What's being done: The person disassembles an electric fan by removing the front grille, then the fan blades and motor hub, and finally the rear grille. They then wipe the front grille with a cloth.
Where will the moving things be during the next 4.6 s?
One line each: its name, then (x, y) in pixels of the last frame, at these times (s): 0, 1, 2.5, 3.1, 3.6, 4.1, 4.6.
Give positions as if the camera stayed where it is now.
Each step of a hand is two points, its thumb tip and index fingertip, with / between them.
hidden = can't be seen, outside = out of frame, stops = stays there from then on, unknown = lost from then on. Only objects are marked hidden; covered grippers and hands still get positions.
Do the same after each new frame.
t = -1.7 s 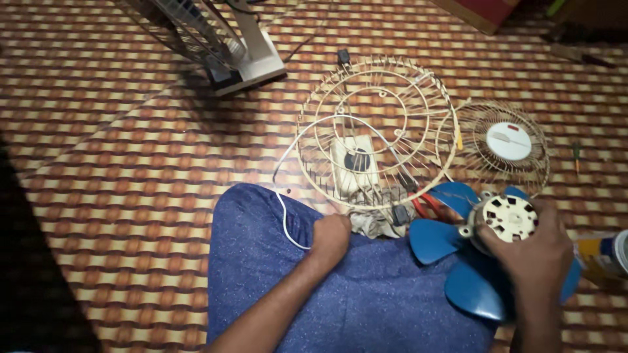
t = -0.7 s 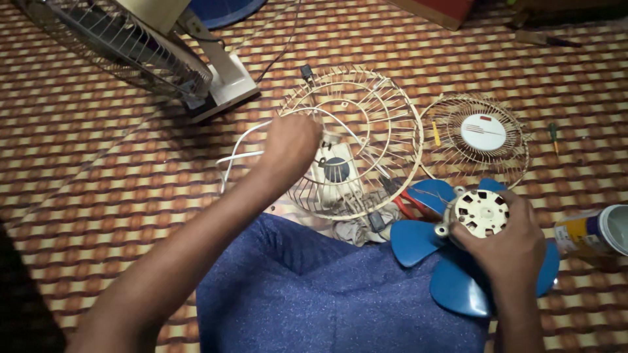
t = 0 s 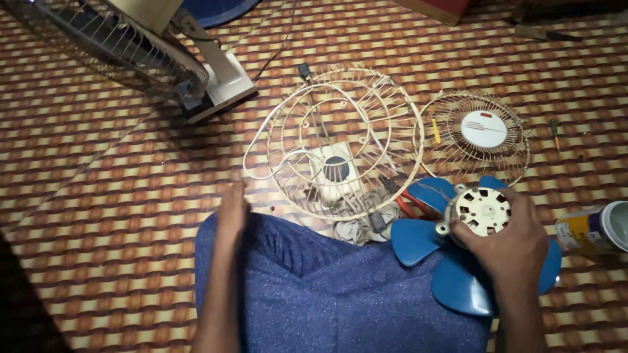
fan motor with blue blades: (475, 233) (473, 233) (472, 226) (519, 244) (599, 261) (624, 280) (611, 278)
white power cord with plug: (270, 116) (329, 80) (329, 241) (363, 249) (448, 162) (451, 184) (449, 170)
left hand: (239, 174)/(248, 182) (340, 157)/(340, 144) (301, 211)/(299, 223) (355, 238)/(351, 236) (351, 222)/(351, 219) (353, 218)/(353, 215) (353, 204)/(356, 205)
right hand: (455, 223)/(503, 194) (455, 220)/(503, 191) (447, 221)/(499, 191) (512, 229)/(564, 204) (615, 252)/outside outside outside

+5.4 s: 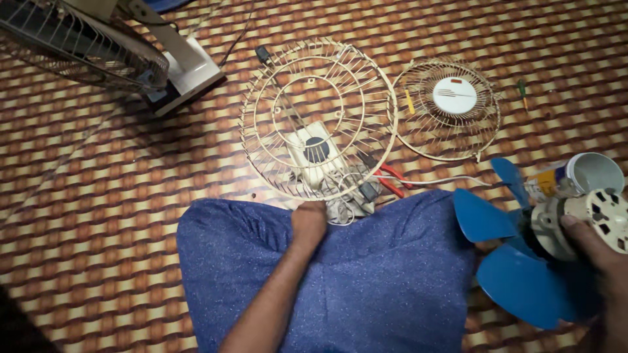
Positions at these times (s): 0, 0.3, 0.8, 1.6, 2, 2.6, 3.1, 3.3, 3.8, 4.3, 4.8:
fan motor with blue blades: (552, 232) (543, 232) (542, 234) (532, 229) (540, 229) (556, 224) (554, 227) (551, 233) outside outside (358, 39)
white power cord with plug: (392, 179) (401, 186) (393, 169) (409, 189) (406, 188) (409, 184) (438, 175) (471, 176) outside (301, 10) (278, 40)
left hand: (320, 211)/(320, 210) (304, 202)/(300, 198) (347, 157)/(349, 143) (377, 221)/(373, 220) (384, 207)/(391, 197) (379, 205)/(378, 198) (439, 188)/(427, 185) (475, 172)/(473, 165) outside outside outside
right hand: (566, 223)/(568, 216) (562, 219)/(551, 211) (558, 222)/(549, 218) (545, 219)/(592, 205) (554, 223)/(596, 210) (540, 226)/(602, 194) (538, 232)/(611, 201) (558, 241)/outside (577, 127)/(594, 102) (412, 18)/(391, 21) (372, 73)/(357, 73)

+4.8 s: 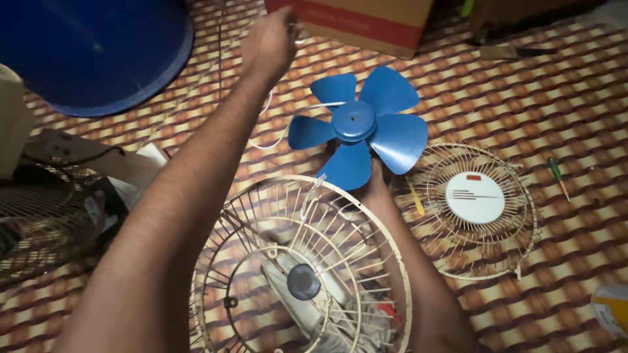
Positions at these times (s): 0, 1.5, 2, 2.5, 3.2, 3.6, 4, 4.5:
fan motor with blue blades: (357, 125) (369, 148) stops
white power cord with plug: (260, 143) (281, 140) (231, 148) stops
large cream rear fan grille: (299, 275) (299, 275) (299, 275) (307, 290) (308, 291) (323, 277) (319, 275) (314, 273)
left hand: (299, 37)/(295, 29) (263, 128)/(261, 119) outside/(221, 321) (281, 306)/(282, 286) (251, 343)/(222, 321) (253, 329)/(250, 308) (247, 342)/(246, 315) (270, 329)/(262, 331)
right hand: (378, 162)/(359, 161) (376, 168)/(362, 177) (461, 226)/(413, 225) outside outside (388, 259)/(437, 215) (407, 257)/(416, 239) (401, 331)/(392, 244)

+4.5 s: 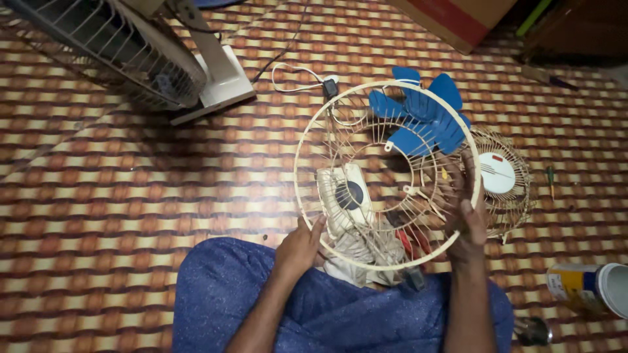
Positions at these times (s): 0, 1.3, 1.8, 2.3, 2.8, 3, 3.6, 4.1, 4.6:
small dark nut: (265, 236) (265, 236) (265, 236) (260, 236) (274, 259) (311, 276) (321, 270) (321, 264) (325, 264)
left hand: (320, 219)/(304, 225) (265, 222)/(269, 212) (210, 210)/(211, 203) (208, 204)/(211, 198) (231, 211)/(236, 203) (267, 243)/(274, 233) (316, 282)/(314, 272) (312, 279)/(307, 270) (315, 278)/(308, 269)
right hand: (471, 201)/(468, 157) (357, 313)/(368, 295) (330, 306)/(342, 290) (258, 250)/(245, 243) (257, 271)/(261, 263) (298, 290)/(304, 284) (330, 300)/(328, 291) (332, 296)/(331, 288) (331, 292)/(329, 286)

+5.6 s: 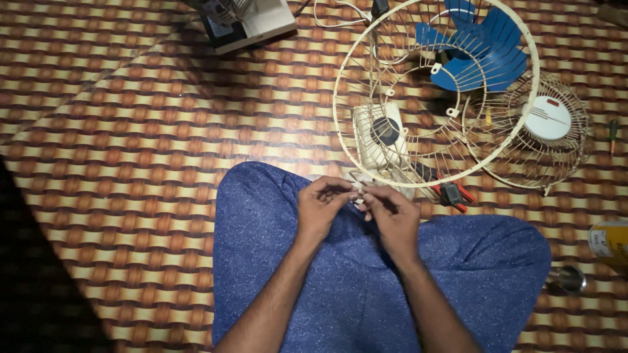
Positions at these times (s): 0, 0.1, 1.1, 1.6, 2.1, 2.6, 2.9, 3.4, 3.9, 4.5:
small dark nut: (359, 195) (360, 195) (364, 191) (362, 188) (370, 186) (361, 188) stops
right hand: (368, 198)/(366, 190) (368, 198)/(366, 190) (372, 197)/(371, 188) (371, 192)/(371, 189) (373, 182)/(368, 191) (376, 186)/(365, 194) (364, 190)/(366, 186) (367, 188)/(370, 182) stops

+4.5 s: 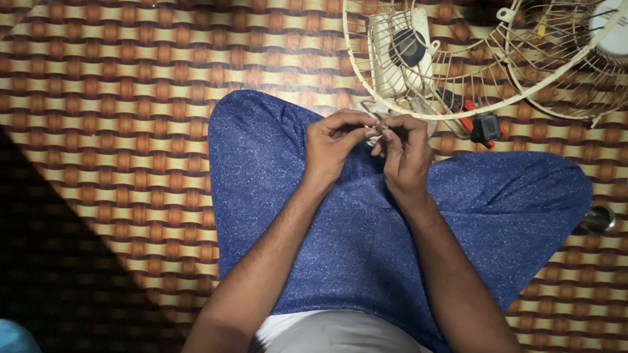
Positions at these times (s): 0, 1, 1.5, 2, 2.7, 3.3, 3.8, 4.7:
left hand: (368, 130)/(371, 119) (367, 131)/(371, 123) (375, 137)/(378, 130) (374, 133)/(377, 126) (373, 135)/(375, 129) (369, 134)/(372, 127) (369, 137)/(372, 130) (374, 136)/(375, 121)
right hand: (388, 129)/(391, 123) (381, 133)/(386, 128) (393, 128)/(390, 132) (396, 136)/(397, 137) (398, 135)/(403, 131) (390, 135)/(393, 136) (387, 134)/(387, 134) (413, 137)/(420, 136)

